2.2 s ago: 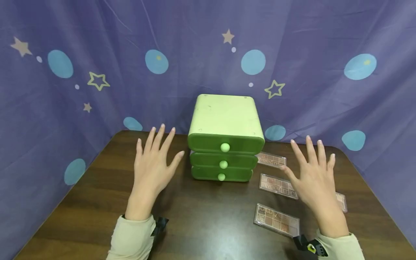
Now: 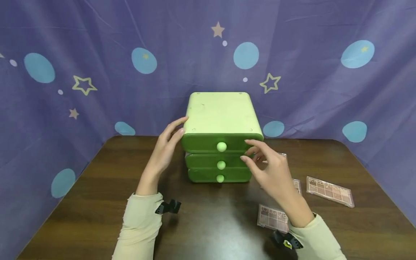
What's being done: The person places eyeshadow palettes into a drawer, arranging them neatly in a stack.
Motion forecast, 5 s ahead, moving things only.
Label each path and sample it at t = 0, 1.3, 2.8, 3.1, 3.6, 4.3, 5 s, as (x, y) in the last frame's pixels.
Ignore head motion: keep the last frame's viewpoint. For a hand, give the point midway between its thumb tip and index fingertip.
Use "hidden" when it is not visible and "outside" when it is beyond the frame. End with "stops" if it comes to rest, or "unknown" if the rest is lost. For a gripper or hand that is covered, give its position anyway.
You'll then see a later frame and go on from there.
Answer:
green drawer with round knob: (222, 142) (223, 142) (225, 168) (226, 172) (226, 185) stops
right hand: (239, 150) (217, 149) (219, 177) (222, 182) (221, 195) (236, 202) (268, 210)

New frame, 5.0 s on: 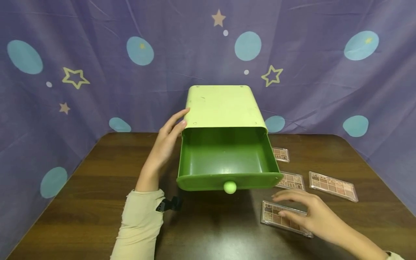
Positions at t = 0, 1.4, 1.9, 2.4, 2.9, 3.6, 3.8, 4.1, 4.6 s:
clear-cased eyeshadow palette: (287, 219) (288, 217) (296, 208) (308, 191) (313, 176) (298, 156) (287, 154) (274, 151) (252, 146)
right hand: (273, 207) (275, 216) (285, 209) (296, 193) (305, 179) (290, 163) (281, 162) (266, 159) (242, 153)

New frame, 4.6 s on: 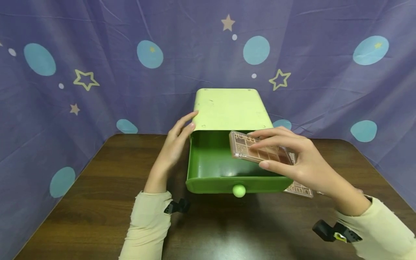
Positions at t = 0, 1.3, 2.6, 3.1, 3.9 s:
clear-cased eyeshadow palette: (261, 149) (241, 159) (243, 172) stops
right hand: (252, 156) (230, 164) (280, 155) (293, 161) (293, 167)

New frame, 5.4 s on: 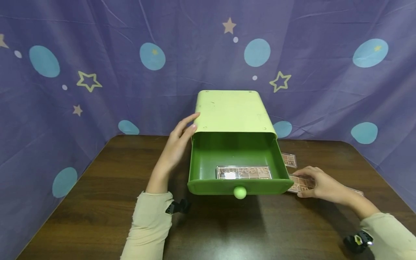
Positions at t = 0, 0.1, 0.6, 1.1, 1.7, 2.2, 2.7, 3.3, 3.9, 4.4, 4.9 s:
clear-cased eyeshadow palette: (296, 184) (298, 184) (306, 172) (312, 163) (310, 157) (292, 153) (269, 152) (247, 164) (244, 168) stops
right hand: (290, 185) (291, 184) (302, 173) (311, 166) (311, 161) (294, 159) (269, 159) (246, 166) (243, 169) (239, 169) (254, 156)

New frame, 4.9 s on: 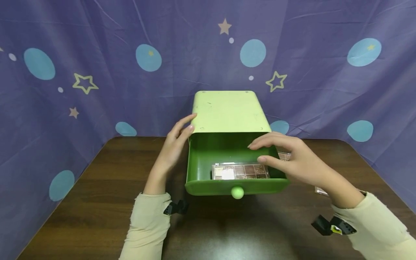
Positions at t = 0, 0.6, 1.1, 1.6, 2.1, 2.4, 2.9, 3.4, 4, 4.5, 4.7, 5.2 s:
clear-cased eyeshadow palette: (322, 191) (322, 191) (322, 191) (322, 191) (322, 191) (322, 191) (322, 191) (337, 191) (338, 190) (335, 183) (334, 180) (331, 172)
right hand: (251, 156) (288, 159) (324, 158) (334, 163) (335, 172) (335, 179) (334, 187) (331, 188) (326, 189) (325, 183) (326, 179) (324, 173)

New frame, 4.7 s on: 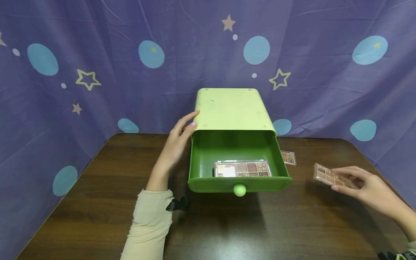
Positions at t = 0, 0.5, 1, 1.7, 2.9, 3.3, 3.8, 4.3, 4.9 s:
clear-cased eyeshadow palette: (338, 179) (335, 172) (329, 169) (311, 161) (250, 154) (246, 163) stops
right hand: (329, 178) (326, 172) (323, 172) (304, 162) (241, 158) (236, 163) (234, 165) (244, 157) (288, 156)

